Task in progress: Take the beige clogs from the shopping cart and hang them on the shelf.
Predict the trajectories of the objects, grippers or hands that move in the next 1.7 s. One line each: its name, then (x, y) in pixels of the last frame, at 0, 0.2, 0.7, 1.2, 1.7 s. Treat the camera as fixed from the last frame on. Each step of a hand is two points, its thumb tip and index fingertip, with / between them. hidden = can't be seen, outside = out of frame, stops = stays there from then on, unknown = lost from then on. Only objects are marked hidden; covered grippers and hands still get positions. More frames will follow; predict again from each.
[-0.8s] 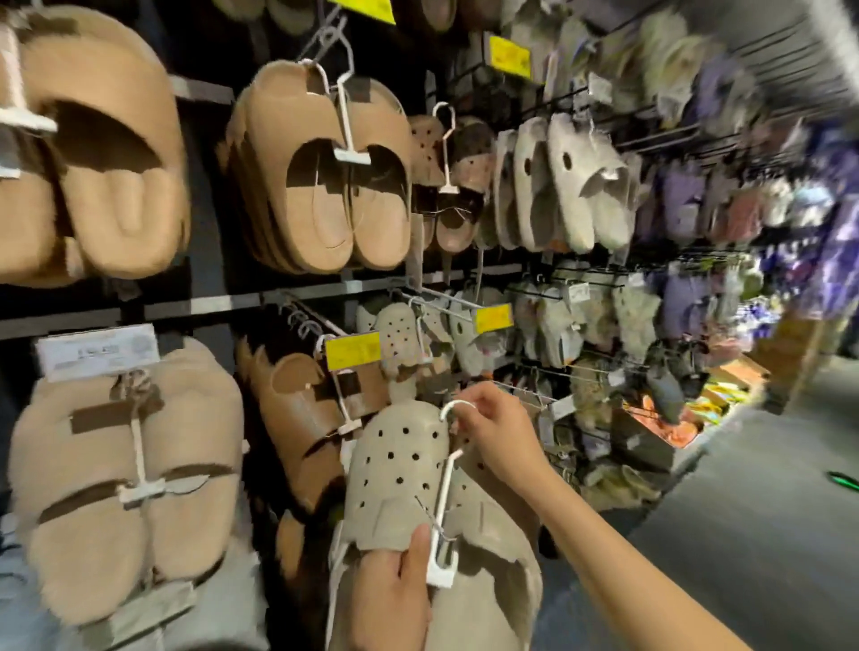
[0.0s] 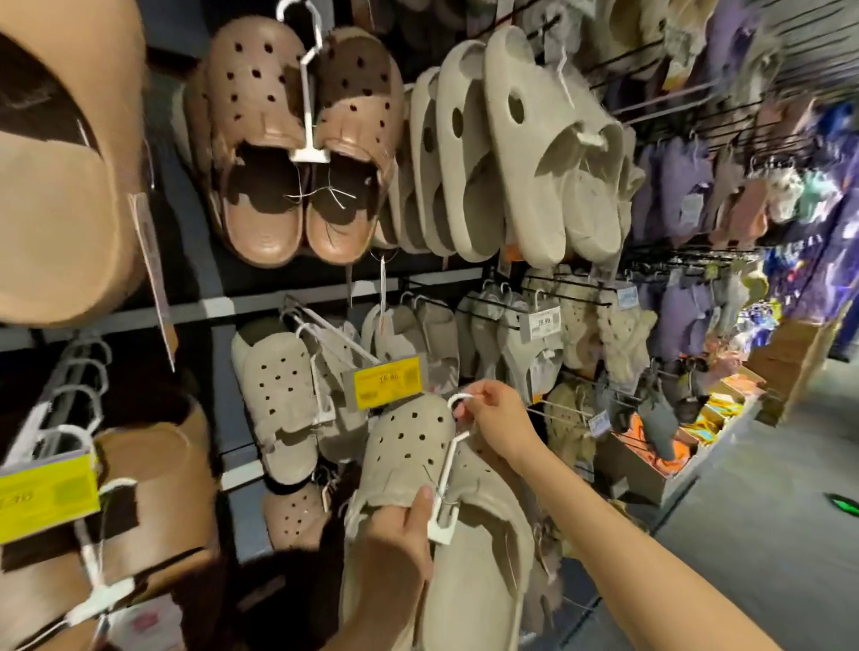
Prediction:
pair of beige clogs on a white hanger: (440, 521) (425, 478) (367, 432) (343, 419) (337, 423)
left hand: (413, 491)/(436, 516) (406, 449)/(422, 493) (353, 427)/(365, 437) (337, 436)/(355, 445) (327, 437)/(345, 450)
right hand: (473, 406)/(460, 412) (442, 378)/(432, 384) (351, 339)/(354, 343) (328, 331)/(325, 338) (327, 334)/(335, 358)

